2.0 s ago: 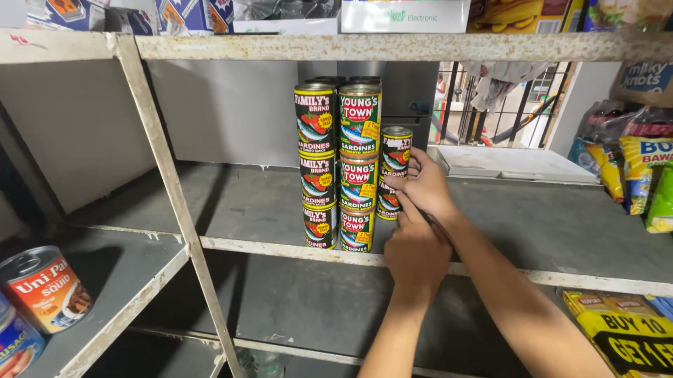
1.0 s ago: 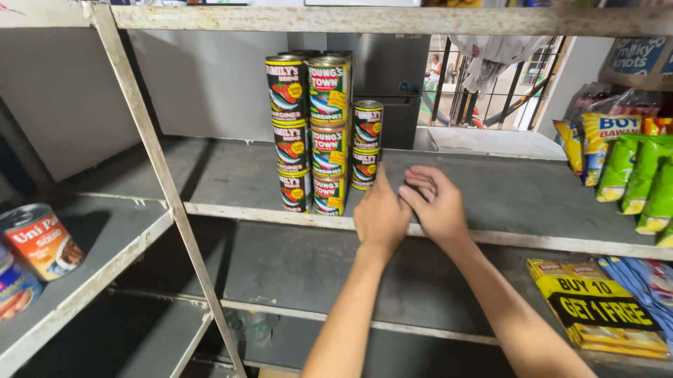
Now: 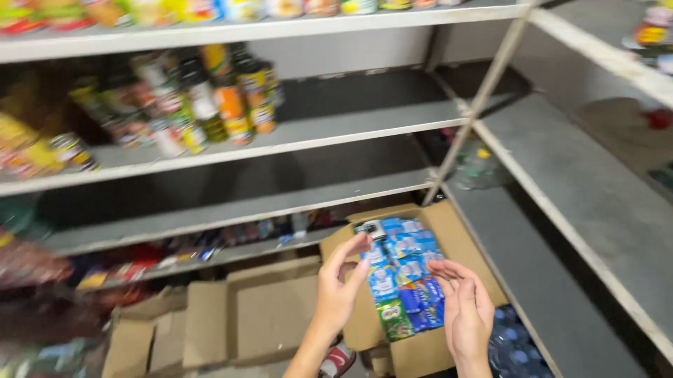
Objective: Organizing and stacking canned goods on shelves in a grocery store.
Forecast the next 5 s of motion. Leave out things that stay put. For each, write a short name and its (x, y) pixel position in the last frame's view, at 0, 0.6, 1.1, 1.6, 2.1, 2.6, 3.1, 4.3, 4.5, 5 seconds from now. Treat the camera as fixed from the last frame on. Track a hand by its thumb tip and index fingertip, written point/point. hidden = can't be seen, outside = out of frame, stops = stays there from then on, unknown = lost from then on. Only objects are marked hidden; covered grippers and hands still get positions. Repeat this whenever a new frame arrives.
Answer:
black Family's Brand sardine can: (74, 153) (74, 153) (74, 153) (74, 153) (69, 149) (123, 143) (267, 191) (603, 230) (653, 177) outside
left hand: (370, 265)/(366, 237) (130, 267)/(120, 242) outside (13, 156)/outside (41, 178)/(21, 143) (107, 165)/(80, 121) (249, 217)/(254, 167) (568, 254)/(604, 192) (609, 210)/(654, 145) outside
right hand: (469, 278)/(446, 264) (257, 242)/(242, 240) (97, 183)/(90, 186) (65, 157)/(74, 144) (49, 161)/(55, 137) (100, 154)/(112, 132) (247, 204)/(272, 187) (563, 246)/(652, 246) (611, 197)/outside outside

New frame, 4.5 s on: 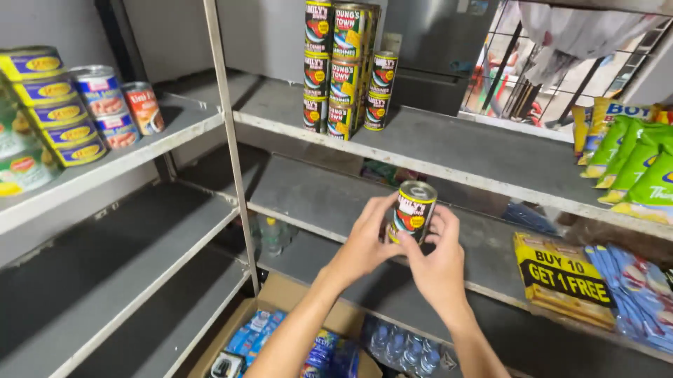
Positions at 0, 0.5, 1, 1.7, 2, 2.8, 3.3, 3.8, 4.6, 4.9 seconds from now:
black Family's Brand sardine can: (376, 112) (376, 112) (376, 112) (378, 97) (377, 99) (382, 108) (385, 105) (386, 103) (386, 103) hidden
black Family's Brand sardine can: (411, 213) (417, 126) (419, 55) (409, 38) (408, 39) (403, 37) (403, 37) (403, 37) (403, 37) hidden
left hand: (406, 242)/(396, 191) (390, 115)/(393, 106) (397, 120)/(394, 115) (393, 120)/(391, 96) (392, 120)/(389, 92) (392, 120)/(381, 99) (395, 120)/(385, 106) (387, 115)/(387, 115) (322, 370)/(312, 346) outside
right hand: (402, 234)/(433, 206) (406, 138)/(432, 114) (406, 67)/(430, 44) (399, 43)/(411, 30) (398, 45)/(409, 29) (383, 106)/(391, 87) (384, 105)/(390, 88) (408, 123)/(416, 106) (380, 333)/(366, 317) outside

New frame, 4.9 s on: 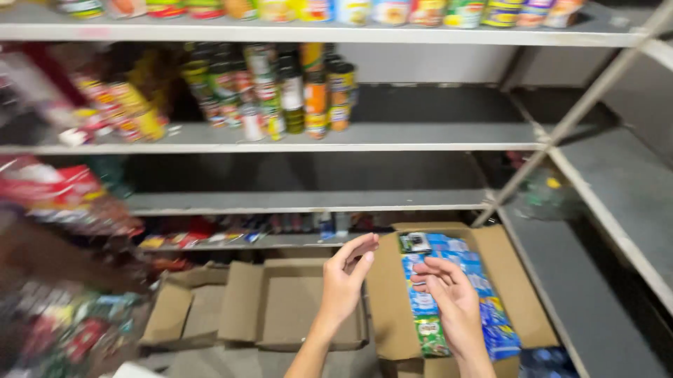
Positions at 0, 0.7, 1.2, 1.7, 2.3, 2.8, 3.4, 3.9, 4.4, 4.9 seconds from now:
yellow 555 sardine can: (130, 102) (130, 102) (130, 102) (130, 102) (130, 102) (130, 102) (129, 96) (119, 100) (119, 114) (78, 126)
yellow 555 sardine can: (149, 125) (149, 125) (149, 125) (149, 125) (149, 125) (149, 125) (144, 126) (136, 131) (144, 145) (152, 159)
left hand: (370, 256)/(372, 237) (139, 293)/(146, 271) (130, 271)/(135, 252) (171, 202)/(169, 187) (152, 179)/(149, 168) (113, 152)/(111, 139) (112, 142)/(111, 125) (111, 125)/(105, 113) (121, 121)/(101, 98) (101, 136)/(80, 113)
right hand: (430, 279)/(427, 261) (190, 298)/(192, 283) (177, 268)/(178, 256) (216, 208)/(214, 201) (183, 182)/(182, 177) (141, 133)/(150, 122) (125, 118)/(143, 102) (126, 123)/(136, 103) (132, 131)/(136, 113) (130, 143)/(128, 122)

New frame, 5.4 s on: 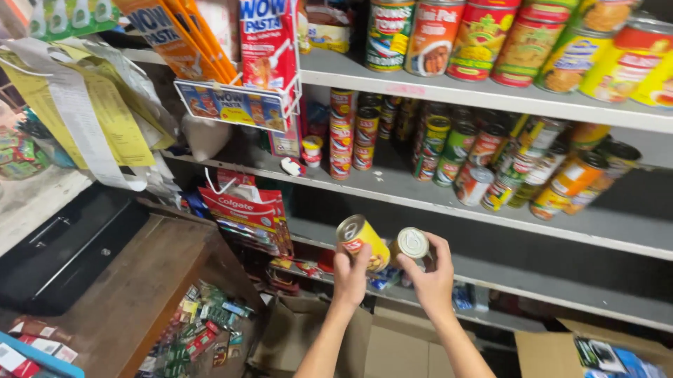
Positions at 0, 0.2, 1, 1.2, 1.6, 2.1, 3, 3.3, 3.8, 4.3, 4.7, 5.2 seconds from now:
yellow 555 sardine can: (363, 243) (396, 295) outside outside outside outside outside outside outside outside hidden hidden
yellow 555 sardine can: (412, 246) (460, 298) outside outside outside outside hidden hidden outside outside hidden hidden
left hand: (372, 247)/(367, 236) (393, 284)/(388, 261) outside outside outside outside outside outside outside outside unknown
right hand: (400, 258)/(419, 236) (456, 300)/(472, 277) outside outside outside outside unknown

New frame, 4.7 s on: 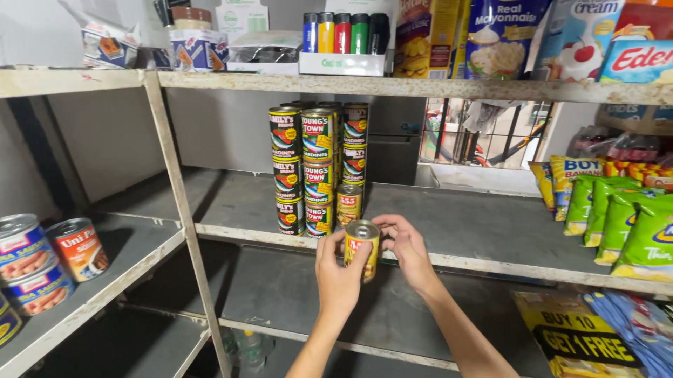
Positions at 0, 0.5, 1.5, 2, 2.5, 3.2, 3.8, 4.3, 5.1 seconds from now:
yellow 555 sardine can: (361, 250) (380, 225) (364, 164) (363, 164) (374, 165) (374, 165) hidden hidden hidden
left hand: (367, 246)/(347, 235) (362, 216)/(361, 210) (381, 233)/(367, 205) (383, 232)/(369, 205) (382, 230)/(370, 207) outside outside unknown
right hand: (402, 232)/(377, 221) (380, 243)/(386, 208) (362, 174)/(375, 157) (363, 183)/(374, 166) (382, 227)/(392, 208) outside outside unknown

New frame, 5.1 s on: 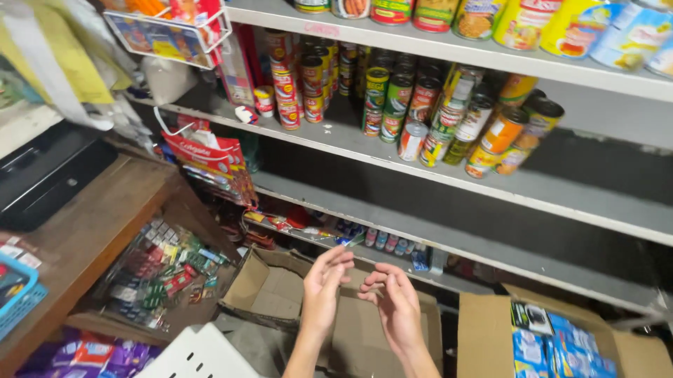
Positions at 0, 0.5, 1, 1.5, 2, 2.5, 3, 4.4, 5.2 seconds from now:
red Family's Brand sardine can: (278, 49) (278, 49) (278, 49) (278, 49) (278, 49) (278, 49) (285, 51) (280, 77) (466, 304)
red Family's Brand sardine can: (284, 84) (284, 84) (284, 84) (284, 84) (284, 84) (286, 84) (294, 89) (284, 89) (437, 251)
left hand: (339, 264)/(342, 246) (353, 269)/(352, 249) (331, 237)/(334, 220) (282, 162)/(281, 149) (281, 119)/(272, 100) (297, 100)/(274, 73) (293, 98)/(277, 75) (289, 106)/(275, 81) (426, 256)/(439, 230)
right hand: (393, 276)/(377, 267) (395, 280)/(379, 271) (370, 246)/(361, 239) (329, 183)/(329, 178) (301, 118)/(309, 109) (284, 122)/(299, 104) (300, 132)/(312, 110) (290, 103)/(308, 84) (447, 322)/(490, 316)

